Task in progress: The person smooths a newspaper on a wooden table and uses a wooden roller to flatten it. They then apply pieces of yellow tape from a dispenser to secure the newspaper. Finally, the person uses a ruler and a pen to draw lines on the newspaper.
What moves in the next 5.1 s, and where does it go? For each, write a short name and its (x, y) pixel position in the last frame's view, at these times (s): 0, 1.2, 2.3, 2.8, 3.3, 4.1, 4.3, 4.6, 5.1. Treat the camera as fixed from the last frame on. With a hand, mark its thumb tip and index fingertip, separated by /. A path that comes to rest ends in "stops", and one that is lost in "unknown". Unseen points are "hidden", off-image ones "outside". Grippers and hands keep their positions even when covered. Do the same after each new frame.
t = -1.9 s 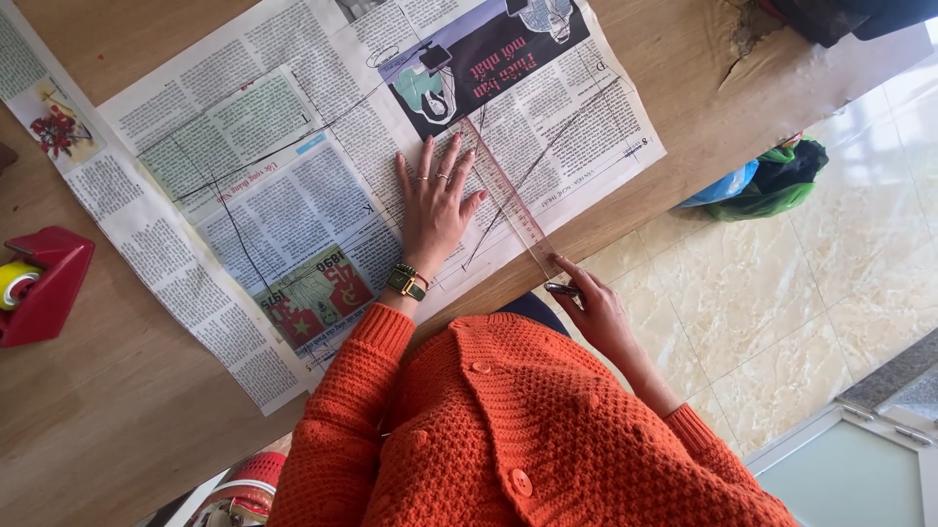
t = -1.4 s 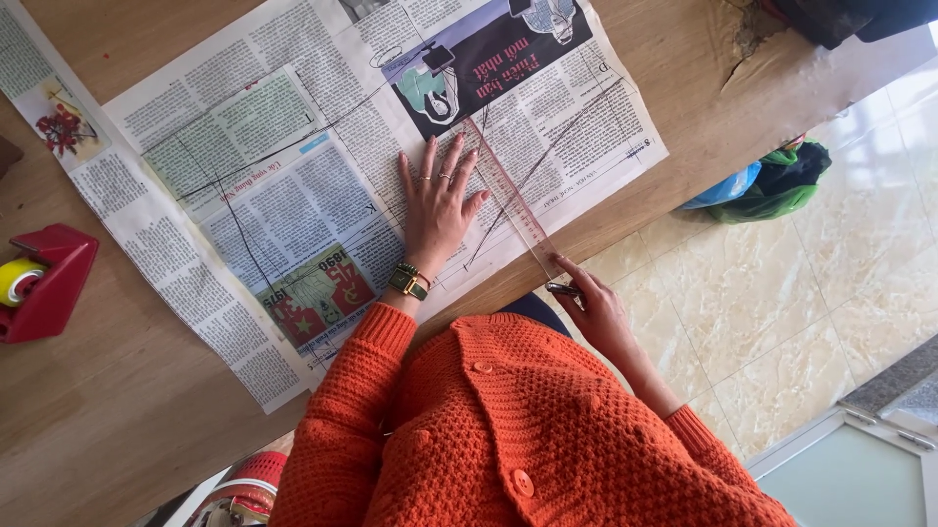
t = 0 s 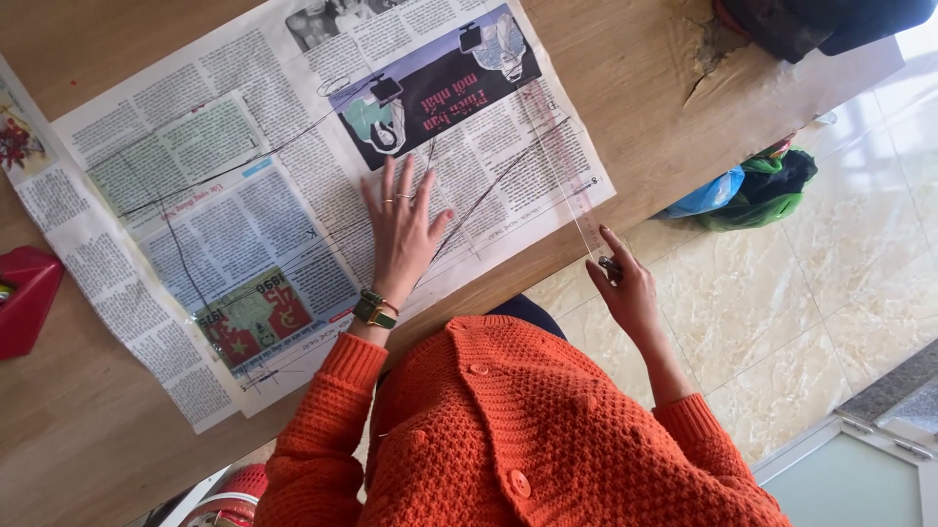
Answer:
clear plastic ruler with red markings: (566, 173) (565, 165) (565, 162) (563, 163) (567, 162) (446, 161) (382, 192) (337, 230) (310, 250)
black and silver pen: (610, 268) (613, 261) (613, 256) (613, 256) (614, 256) (551, 224) (505, 223) (466, 228) (434, 231)
left hand: (455, 207)/(431, 169) (551, 178)/(545, 131) (552, 177)/(545, 130) unknown
right hand: (588, 267)/(602, 230) (600, 265)/(607, 224) (595, 261)/(607, 222) (596, 262)/(608, 221) (596, 261)/(607, 221) (533, 233)/(520, 195) (490, 235)/(466, 203) (454, 245)/(422, 219) unknown

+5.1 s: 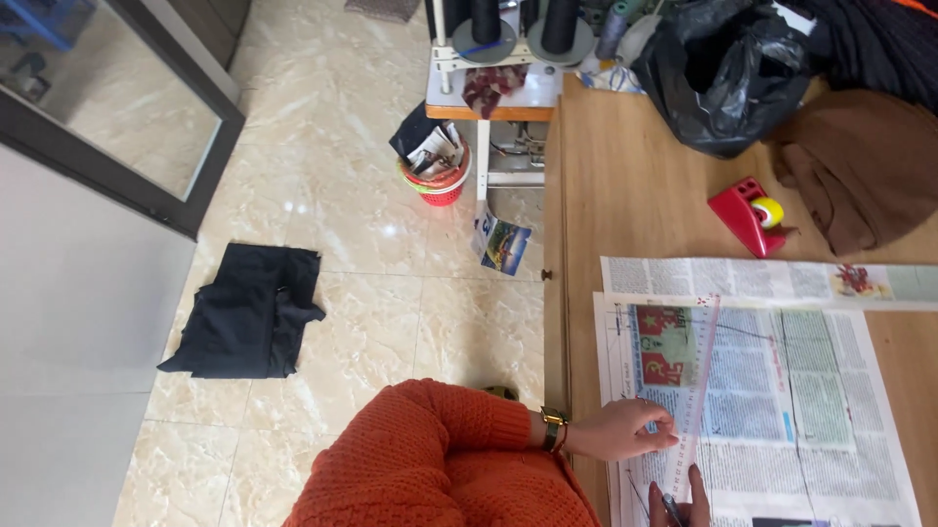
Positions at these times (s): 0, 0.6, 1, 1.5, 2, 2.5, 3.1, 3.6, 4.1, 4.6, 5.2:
clear plastic ruler with red markings: (702, 407) (679, 366) (677, 369) (693, 397) outside outside outside outside outside outside outside
black and silver pen: (673, 521) (664, 478) (663, 485) (665, 512) outside outside outside outside outside stops
left hand: (675, 442)/(669, 441) (664, 428)/(658, 432) (662, 432)/(657, 434) (672, 454)/(665, 454) outside outside outside stops

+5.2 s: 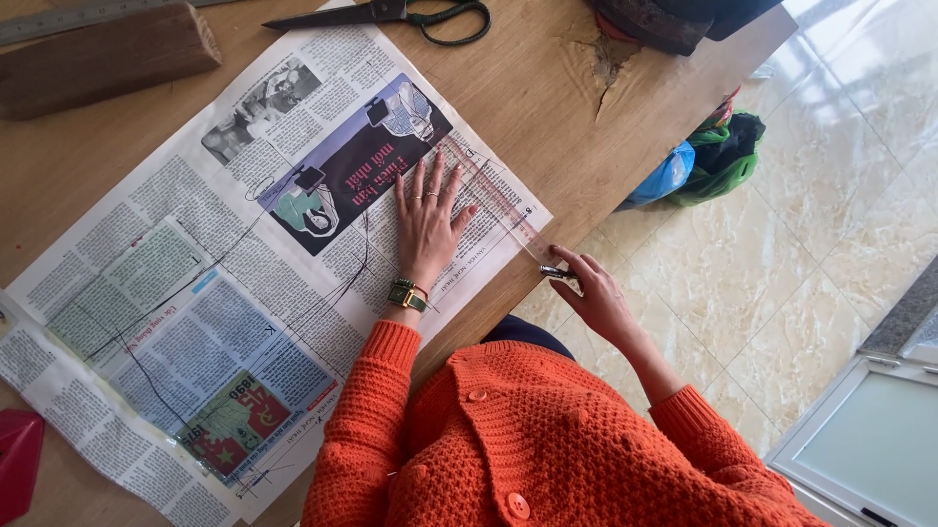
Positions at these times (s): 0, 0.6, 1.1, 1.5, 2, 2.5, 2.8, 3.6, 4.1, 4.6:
clear plastic ruler with red markings: (495, 201) (495, 203) (496, 206) (495, 207) (497, 204) (495, 202) (496, 202) (501, 207) (456, 247) (411, 285)
black and silver pen: (557, 272) (562, 277) (561, 277) (560, 280) (560, 277) (561, 276) (561, 277) (561, 280) (531, 327) (480, 364)
left hand: (477, 206)/(460, 165) (476, 206)/(466, 170) (475, 206)/(466, 170) (476, 208)/(464, 173) (478, 208)/(466, 171) (478, 208)/(466, 171) (478, 207)/(467, 171) (476, 206)/(465, 168) (370, 268)/(351, 245) (371, 274)/(350, 246)
right hand: (548, 285)/(550, 247) (554, 290)/(556, 252) (554, 291)/(554, 253) (556, 294)/(555, 256) (555, 289)/(555, 253) (554, 289)/(557, 253) (553, 288)/(555, 252) (557, 293)/(557, 255) (522, 332)/(518, 294) (477, 372)/(467, 332)

